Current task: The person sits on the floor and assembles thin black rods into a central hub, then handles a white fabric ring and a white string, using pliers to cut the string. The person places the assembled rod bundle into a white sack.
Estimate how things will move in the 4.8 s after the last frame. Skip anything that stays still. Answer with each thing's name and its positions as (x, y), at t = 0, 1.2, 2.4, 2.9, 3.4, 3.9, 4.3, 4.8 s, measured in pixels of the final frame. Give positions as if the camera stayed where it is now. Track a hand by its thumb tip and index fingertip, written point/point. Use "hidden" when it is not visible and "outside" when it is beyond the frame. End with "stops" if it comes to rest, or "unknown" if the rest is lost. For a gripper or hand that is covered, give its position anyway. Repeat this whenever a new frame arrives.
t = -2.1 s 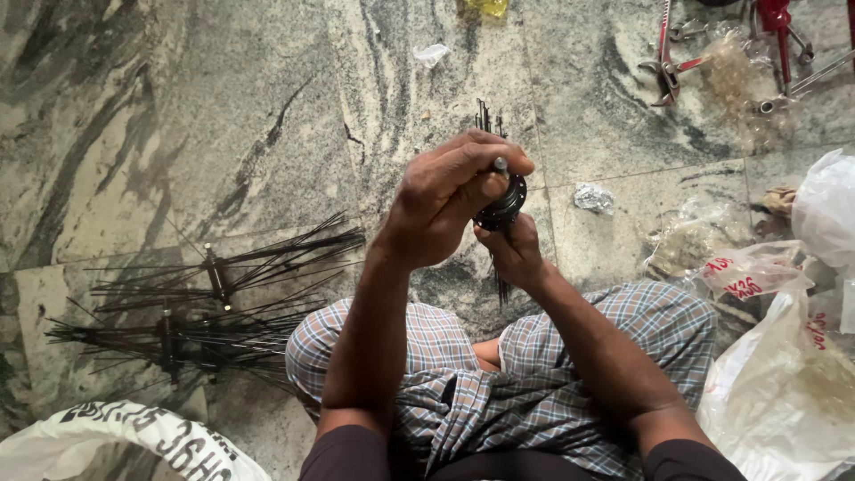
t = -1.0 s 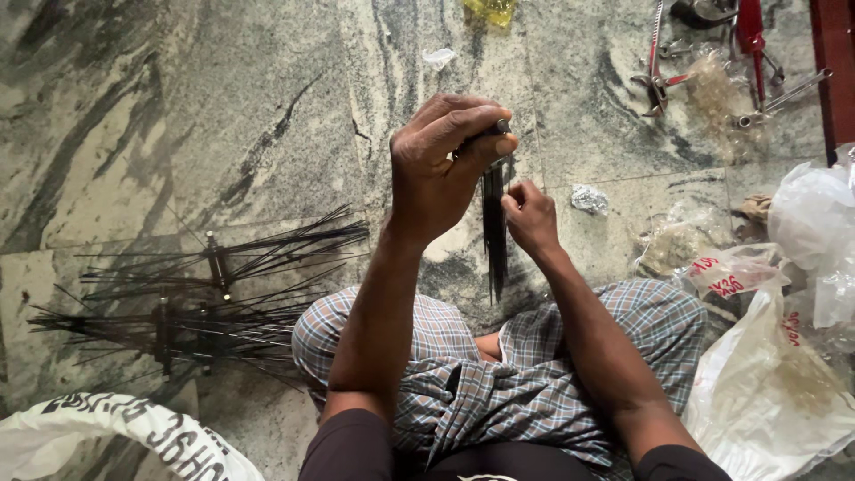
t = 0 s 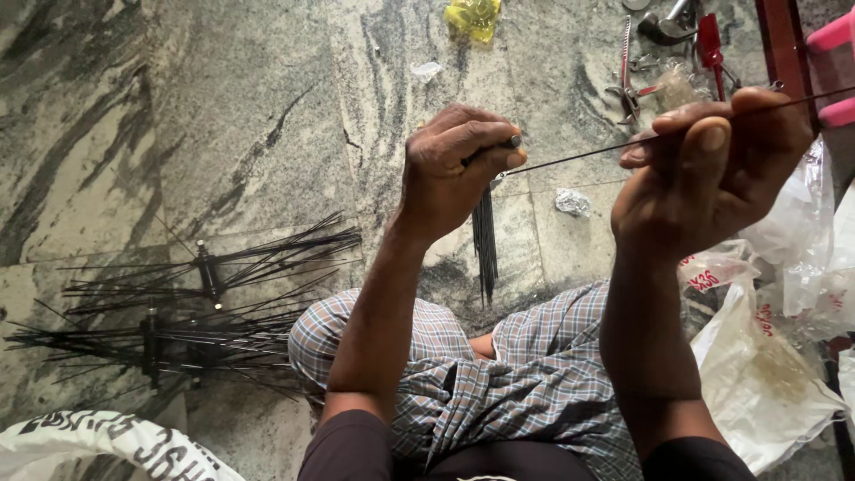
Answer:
black bicycle wheel hub: (497, 158) (506, 166) (513, 148) stops
single thin black spoke: (675, 134) (533, 154) hidden hidden hidden hidden hidden hidden
right hand: (722, 136)/(740, 112) (563, 134)/(571, 109) (504, 210)/(518, 177) (500, 209)/(512, 172) (499, 210)/(513, 171) (499, 212)/(504, 182) stops

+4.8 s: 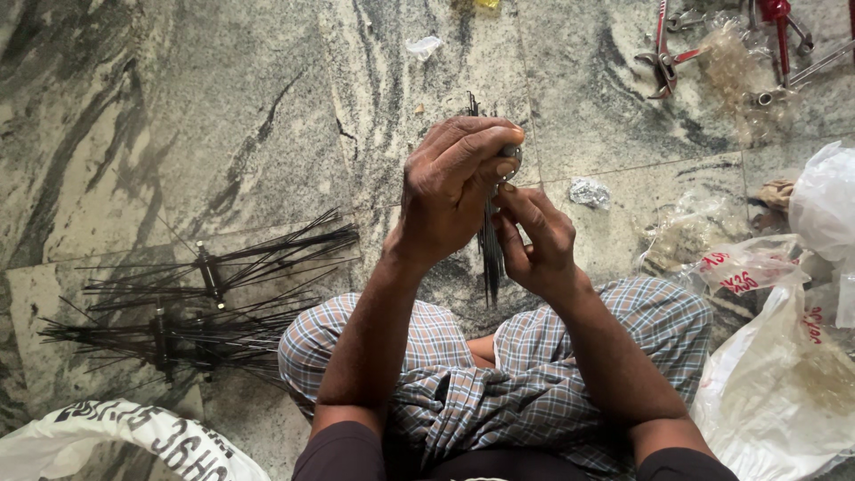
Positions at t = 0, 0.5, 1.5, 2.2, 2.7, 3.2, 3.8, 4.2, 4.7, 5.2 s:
black bicycle wheel hub: (504, 162) (505, 160) (505, 160) (506, 161) (505, 166) (507, 163) (508, 164) (509, 174) (498, 184) (493, 187)
left hand: (512, 157)/(513, 137) (510, 155)/(515, 135) (503, 149)/(520, 131) (505, 150)/(520, 137) (503, 153)/(520, 136) (501, 153)/(525, 141) (504, 156)/(524, 140) (503, 165)/(523, 151) (481, 183)/(505, 182) (469, 190)/(495, 188)
right hand: (502, 212)/(504, 185) (505, 212)/(514, 181) (505, 211)/(515, 184) (503, 215)/(506, 186) (507, 216)/(523, 188) (502, 217)/(518, 186) (498, 218)/(513, 181) (503, 218)/(525, 190) (504, 224)/(531, 199) (494, 224)/(504, 202)

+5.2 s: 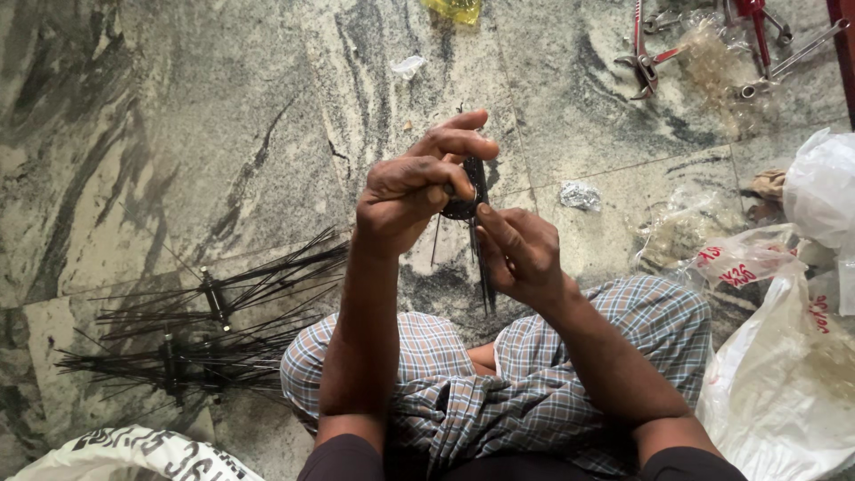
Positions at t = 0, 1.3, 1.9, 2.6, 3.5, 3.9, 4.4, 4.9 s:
black bicycle wheel hub: (460, 195) (444, 204) (443, 211) (443, 217) (449, 211) (429, 202) (393, 172) (467, 227)
bunch of thin black spokes: hidden hidden hidden hidden (469, 249) (468, 236) (482, 211) (566, 205)
left hand: (436, 201)/(462, 196) (423, 210)/(451, 211) (422, 220)/(448, 225) (420, 228)/(450, 231) (430, 184)/(458, 182) (390, 175)/(422, 176) (376, 117)/(343, 80) (488, 235)/(483, 227)
right hand: (476, 229)/(479, 207) (482, 230)/(497, 215) (487, 229)/(510, 204) (486, 227)/(499, 201) (438, 263)/(438, 214) (442, 248)/(440, 231) (478, 222)/(472, 204) (543, 203)/(542, 202)

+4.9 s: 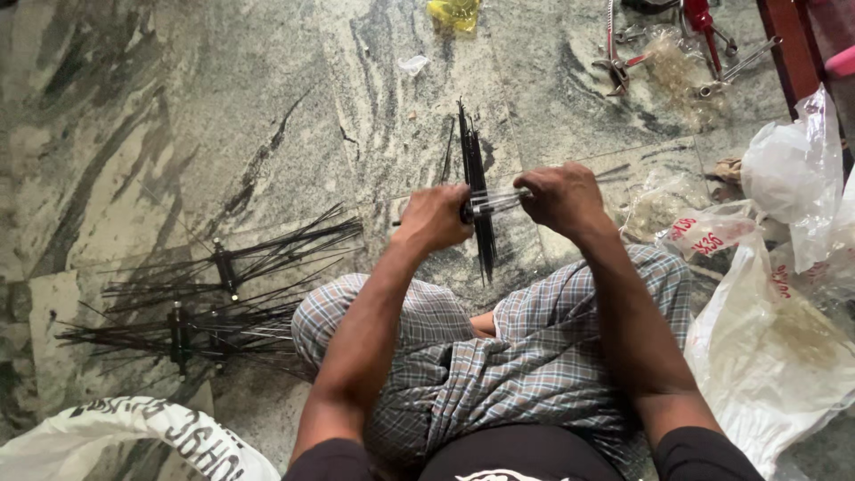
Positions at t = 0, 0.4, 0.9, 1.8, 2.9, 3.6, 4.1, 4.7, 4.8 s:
black bicycle wheel hub: (448, 214) (467, 206) (462, 179) (495, 194) (514, 194) (499, 184) (498, 185) (505, 197) (503, 200)
bunch of thin black spokes: (541, 191) (537, 180) (512, 117) (588, 153) (600, 149) (554, 161) (551, 155) (572, 114) (561, 124)
left hand: (468, 221)/(463, 213) (469, 224)/(472, 206) (470, 197)/(466, 184) (478, 150)/(478, 176) (491, 184)/(499, 178) (497, 201)/(494, 167) (501, 201)/(499, 166) (501, 199)/(517, 175) (500, 195)/(518, 177)
right hand: (520, 190)/(519, 189) (511, 192)/(499, 186) (514, 147)/(534, 122) (641, 119)/(613, 120) (577, 152)/(554, 149) (504, 165)/(525, 135) (509, 157)/(516, 137) (533, 124)/(548, 108) (532, 118)/(548, 105)

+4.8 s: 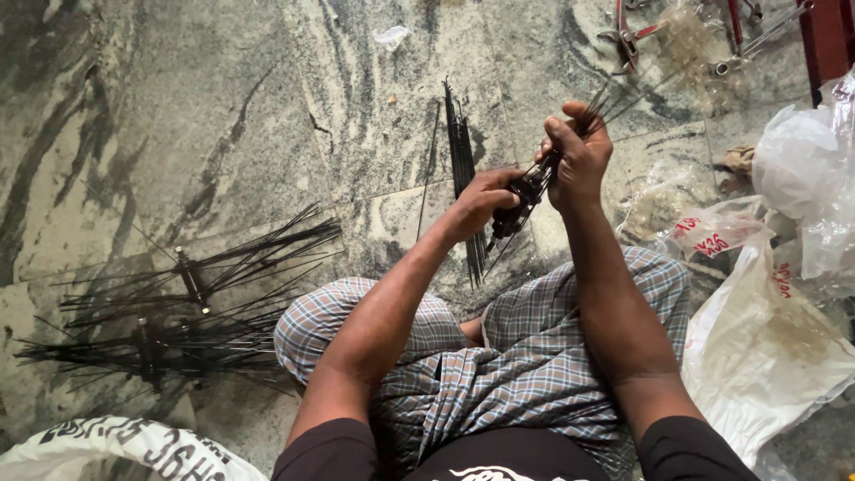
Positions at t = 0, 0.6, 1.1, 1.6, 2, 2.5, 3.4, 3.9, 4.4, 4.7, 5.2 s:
black bicycle wheel hub: (517, 204) (484, 178) (433, 153) (388, 136) (362, 129) (376, 119) (390, 122) (409, 132) (470, 202) (487, 210) (502, 187)
bunch of thin black spokes: (583, 127) (496, 133) (420, 131) (371, 125) (301, 88) (333, 65) (361, 74) (386, 81) (505, 125) (544, 135) (564, 149)
left hand: (514, 200)/(532, 180) (504, 168)/(500, 154) (444, 129)/(432, 123) (384, 105)/(381, 103) (356, 94)/(350, 93) (383, 89)/(374, 82) (400, 89)/(392, 84) (419, 99)/(411, 96) (497, 168)/(500, 170) (524, 197)/(512, 191) (509, 207)/(508, 171)
right hand: (552, 119)/(569, 106) (532, 135)/(497, 128) (456, 195)/(458, 156) (471, 192)/(462, 189) (545, 149)/(533, 144) (533, 165)/(514, 165) (431, 251)/(426, 238) (481, 213)/(474, 212) (514, 151)/(491, 132) (529, 128)/(521, 133) (589, 124)/(568, 123)

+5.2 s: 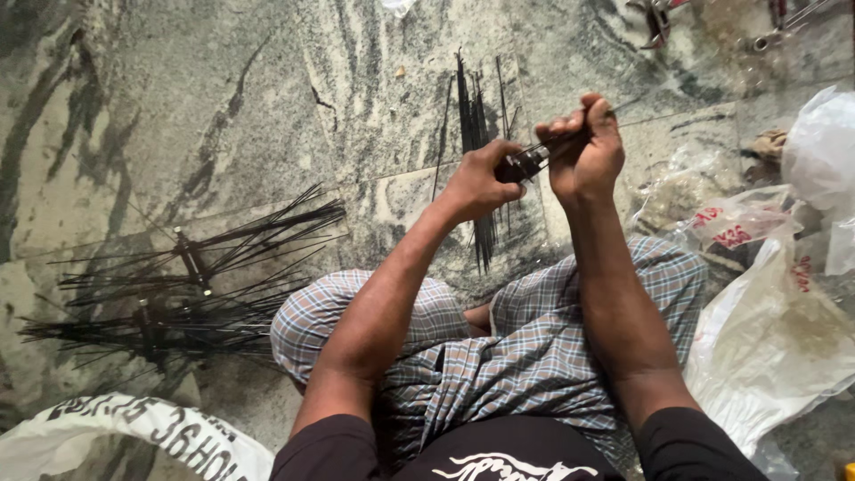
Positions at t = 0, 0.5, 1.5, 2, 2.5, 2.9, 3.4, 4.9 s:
black bicycle wheel hub: (513, 168) (509, 175) (438, 127) (376, 108) (403, 116) (445, 138) (476, 181) (469, 124)
bunch of thin black spokes: (581, 128) (571, 106) (418, 80) (319, 58) (370, 57) (440, 80) (518, 106) (490, 76)
left hand: (520, 190)/(520, 151) (511, 174)/(523, 169) (433, 97)/(437, 104) (363, 73)/(365, 78) (401, 82)/(399, 86) (451, 106)/(453, 105) (496, 145)/(502, 151) (470, 112)/(477, 108)
right hand: (610, 102)/(587, 100) (563, 101)/(552, 88) (458, 163)/(462, 118) (512, 145)/(497, 166) (482, 186)/(473, 185) (504, 151)/(497, 136) (539, 103)/(530, 85) (491, 131)/(491, 106)

